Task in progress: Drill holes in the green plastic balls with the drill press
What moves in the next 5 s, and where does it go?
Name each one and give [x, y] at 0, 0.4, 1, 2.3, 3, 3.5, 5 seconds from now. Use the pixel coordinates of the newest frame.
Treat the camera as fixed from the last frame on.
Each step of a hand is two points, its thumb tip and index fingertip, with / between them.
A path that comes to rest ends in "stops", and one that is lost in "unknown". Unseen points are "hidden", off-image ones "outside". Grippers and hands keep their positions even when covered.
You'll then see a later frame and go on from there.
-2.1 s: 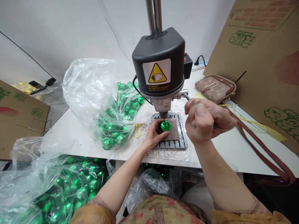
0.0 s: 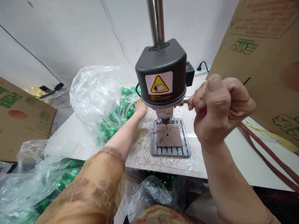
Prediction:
shiny green plastic ball: hidden hidden [164, 130] [170, 134] [169, 134] [170, 134] hidden
right hand: [210, 80]/[211, 112] [210, 84]/[213, 113] [212, 85]/[211, 113] [208, 98]/[209, 123] [199, 113]/[207, 132] [197, 117]/[206, 136] [210, 77]/[209, 108]

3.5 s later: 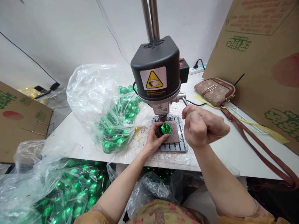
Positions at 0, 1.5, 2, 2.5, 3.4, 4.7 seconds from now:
shiny green plastic ball: hidden hidden hidden [142, 105] [140, 120] [151, 130]
left hand: [170, 134]/[163, 125] [143, 112]/[145, 107] unknown
right hand: [191, 112]/[200, 130] [200, 72]/[201, 103] [201, 74]/[203, 104] [202, 76]/[202, 106] [203, 81]/[200, 107] [204, 88]/[201, 112]

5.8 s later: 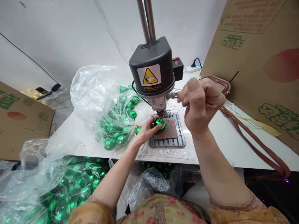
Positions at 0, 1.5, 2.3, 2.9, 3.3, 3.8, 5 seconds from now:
shiny green plastic ball: [160, 123] [164, 126] [164, 125] [169, 171] hidden hidden hidden
shiny green plastic ball: [139, 131] [139, 131] [139, 131] [139, 131] [139, 131] [141, 131] [163, 125]
left hand: [164, 124]/[161, 118] [168, 129]/[163, 120] [168, 129]/[163, 120] [173, 181]/[171, 171] [149, 150]/[154, 144] [147, 132]/[146, 126] [168, 130]/[163, 120]
right hand: [191, 82]/[192, 104] [187, 94]/[196, 114] [182, 111]/[194, 124] [189, 68]/[192, 93] [191, 69]/[192, 93] [191, 70]/[190, 97] [191, 75]/[191, 98]

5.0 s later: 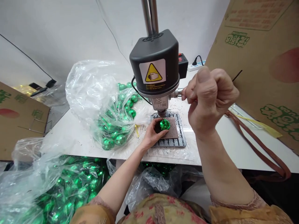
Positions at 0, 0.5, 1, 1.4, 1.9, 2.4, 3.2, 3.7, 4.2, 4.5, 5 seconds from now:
shiny green plastic ball: [164, 125] [165, 125] [164, 125] [164, 125] [162, 131] hidden hidden hidden hidden hidden hidden
shiny green plastic ball: [132, 114] [132, 114] [132, 114] [132, 114] [132, 114] [132, 114] [132, 108] [135, 109] [150, 120] [155, 121] [161, 124]
left hand: [169, 130]/[163, 119] [169, 130]/[163, 120] [169, 130]/[163, 120] [169, 130]/[162, 120] [167, 134]/[159, 127] [164, 169]/[165, 160] [133, 106]/[134, 102] [139, 108]/[136, 103] [153, 119]/[150, 114] [154, 117]/[153, 114] [163, 121]/[161, 118]
right hand: [202, 72]/[198, 98] [197, 85]/[201, 111] [192, 101]/[200, 119] [190, 108]/[198, 123] [194, 64]/[201, 94] [199, 65]/[199, 96] [202, 67]/[199, 97] [201, 69]/[197, 98] [201, 70]/[200, 99] [201, 72]/[198, 101] [202, 72]/[200, 102]

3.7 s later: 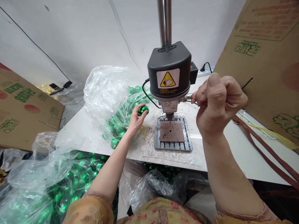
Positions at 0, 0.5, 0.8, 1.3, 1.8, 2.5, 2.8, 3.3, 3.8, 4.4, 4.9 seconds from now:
shiny green plastic ball: [144, 110] [159, 122] [164, 123] [170, 126] [173, 127] [173, 127] [172, 126] [171, 126] [171, 127] hidden hidden
left hand: [147, 110]/[145, 105] [161, 121]/[157, 116] [161, 119]/[160, 117] [170, 124]/[168, 121] [175, 133]/[171, 122] [175, 133]/[171, 123] [175, 132]/[169, 123] [175, 132]/[169, 123] [174, 132]/[169, 124] [172, 188]/[179, 178] [149, 114]/[154, 114]
right hand: [212, 77]/[207, 102] [211, 79]/[209, 103] [212, 80]/[208, 105] [213, 80]/[210, 106] [213, 81]/[211, 105] [206, 98]/[210, 118] [203, 102]/[210, 122] [198, 114]/[206, 129] [206, 56]/[211, 87] [208, 58]/[211, 87] [211, 60]/[208, 88]

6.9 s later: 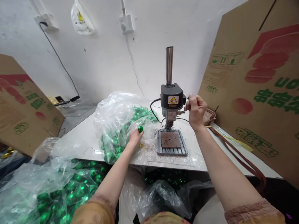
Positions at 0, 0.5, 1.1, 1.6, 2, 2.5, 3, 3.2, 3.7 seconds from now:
shiny green plastic ball: [140, 129] [161, 133] [166, 132] [167, 134] [170, 136] stops
left hand: [143, 132]/[140, 126] [158, 128]/[159, 126] [167, 132]/[164, 129] [170, 136]/[167, 130] [173, 140]/[170, 132] stops
right hand: [190, 93]/[191, 106] [190, 93]/[191, 106] [191, 93]/[193, 106] [191, 92]/[193, 105] [190, 93]/[193, 106] [190, 105]/[194, 117] [190, 110]/[195, 121] [188, 111]/[195, 122] [188, 115]/[194, 125]

